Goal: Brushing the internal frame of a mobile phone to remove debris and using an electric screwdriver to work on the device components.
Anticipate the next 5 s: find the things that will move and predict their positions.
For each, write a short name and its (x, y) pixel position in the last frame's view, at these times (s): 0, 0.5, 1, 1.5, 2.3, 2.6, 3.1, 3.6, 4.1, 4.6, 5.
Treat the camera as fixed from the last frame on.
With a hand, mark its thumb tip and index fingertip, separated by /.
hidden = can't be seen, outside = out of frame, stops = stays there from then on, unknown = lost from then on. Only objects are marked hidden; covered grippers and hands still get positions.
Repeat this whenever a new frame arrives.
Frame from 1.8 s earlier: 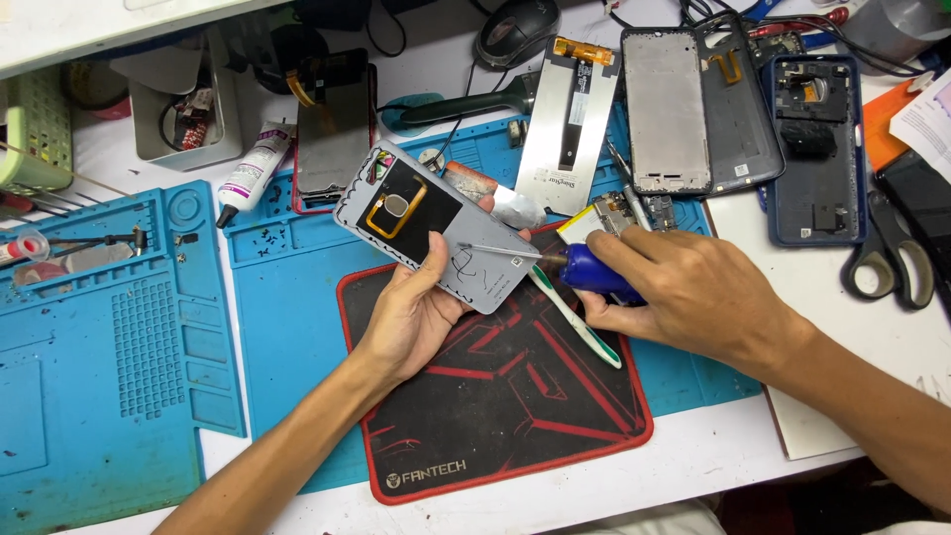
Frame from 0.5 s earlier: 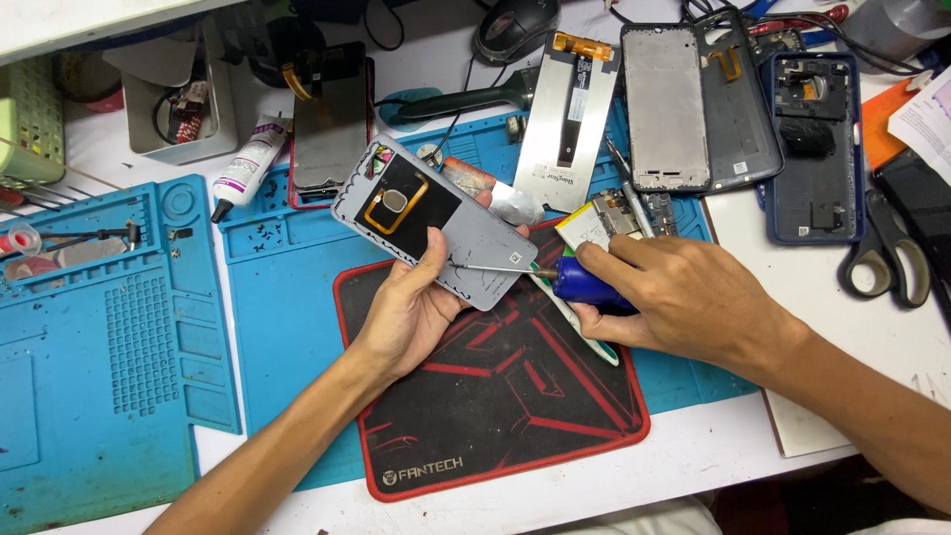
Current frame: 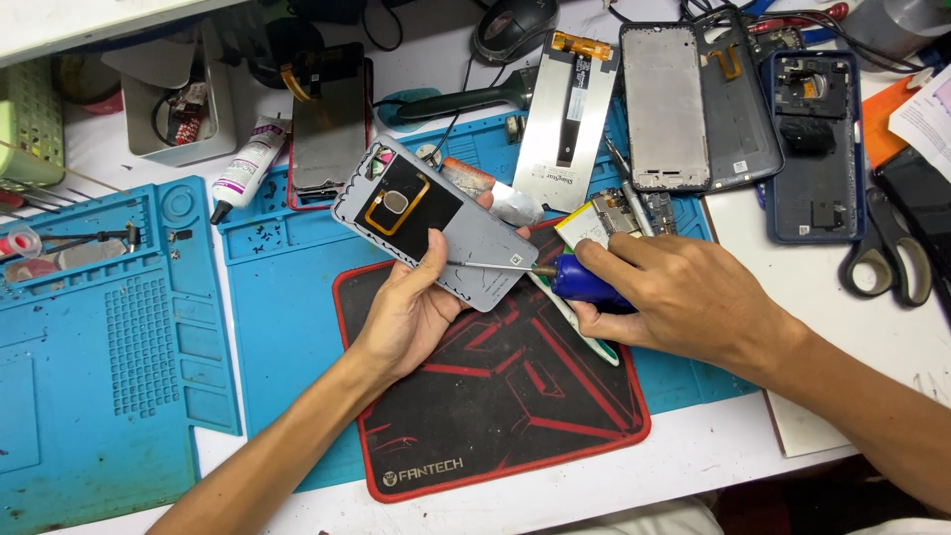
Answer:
gray phone back cover: (434, 224) (429, 221) (430, 220) (423, 218) (422, 218) (423, 218) (427, 219) (426, 219) (426, 217) (420, 215) (402, 211)
blue electric screwdriver: (591, 281) (593, 284) (593, 280) (613, 263) (611, 278) (611, 274) (602, 269) (604, 270) (602, 269) (603, 271) (591, 287)
left hand: (440, 230)/(480, 192) (431, 233)/(467, 203) (434, 229)/(479, 199) (421, 229)/(465, 209) (422, 229)/(458, 207) (422, 229)/(456, 205) (430, 233)/(472, 215) (427, 232)/(468, 211) (427, 229)/(473, 208) (420, 224)/(470, 206) (390, 210)/(433, 168)
right hand: (578, 305)/(589, 260) (582, 306)/(591, 263) (582, 306)/(591, 260) (598, 297)/(610, 239) (600, 303)/(616, 256) (599, 300)/(616, 256) (586, 303)/(603, 250) (588, 302)/(603, 247) (589, 298)/(602, 245) (587, 300)/(604, 252) (583, 315)/(586, 263)

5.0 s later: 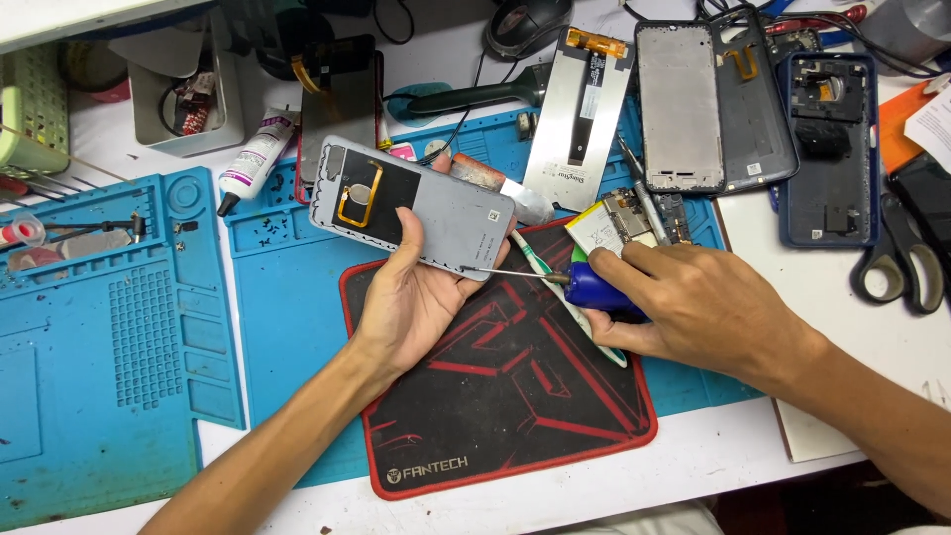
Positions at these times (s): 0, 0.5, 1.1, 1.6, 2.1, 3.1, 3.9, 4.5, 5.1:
gray phone back cover: (413, 208) (413, 204) (450, 216) (435, 211) (443, 215) stops
blue electric screwdriver: (602, 288) (601, 287) (652, 252) (632, 265) (613, 272) (609, 272) (593, 284) (597, 281) (603, 275)
left hand: (402, 207)/(445, 165) (415, 209)/(456, 172) (464, 243)/(484, 218) (454, 235)/(479, 221) (456, 238)/(486, 216) (453, 234)/(486, 209) (455, 232)/(490, 210) (454, 231)/(493, 209) (449, 227)/(485, 202)
right hand: (593, 317)/(598, 264) (591, 312)/(601, 263) (641, 284)/(645, 219) (621, 296)/(626, 233) (601, 305)/(614, 255) (594, 306)/(605, 252) (581, 308)/(591, 260) (586, 305)/(596, 258) (592, 306)/(604, 255)

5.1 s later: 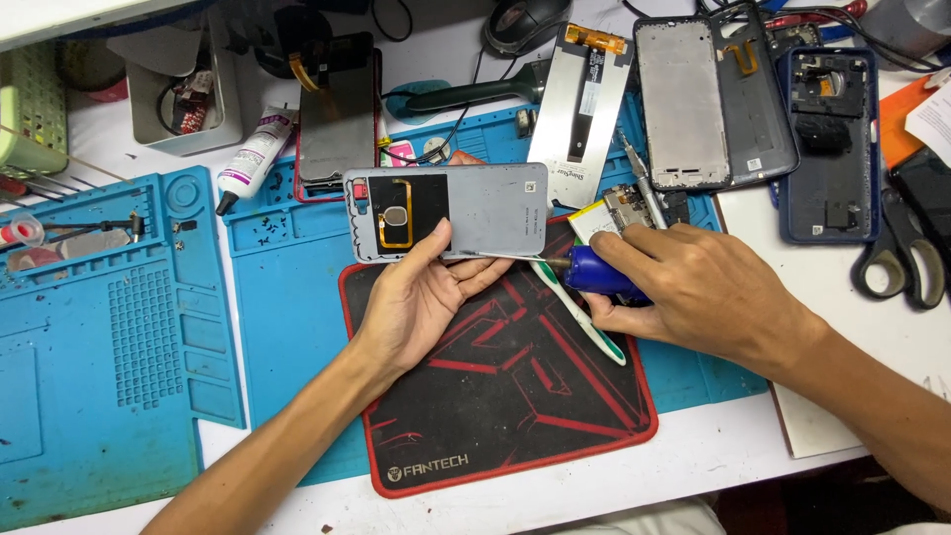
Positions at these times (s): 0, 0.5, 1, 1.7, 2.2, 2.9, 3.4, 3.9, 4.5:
gray phone back cover: (446, 213) (463, 223) (490, 210) (508, 211) stops
blue electric screwdriver: (602, 272) (630, 254) (649, 245) (647, 261) (628, 271) (614, 277) (623, 275) (635, 266) (630, 268)
left hand: (446, 225)/(483, 200) (395, 210)/(465, 184) (456, 228)/(477, 198) (463, 240)/(477, 217) (464, 241)/(476, 222) (466, 243)/(474, 232) (470, 245)/(486, 226) (464, 242)/(480, 215) (468, 246)/(489, 220)
right hand: (591, 303)/(602, 252) (617, 286)/(626, 219) (636, 282)/(644, 214) (640, 296)/(638, 231) (619, 302)/(624, 245) (603, 314)/(606, 253) (617, 301)/(618, 247) (631, 293)/(629, 229) (622, 300)/(626, 242)

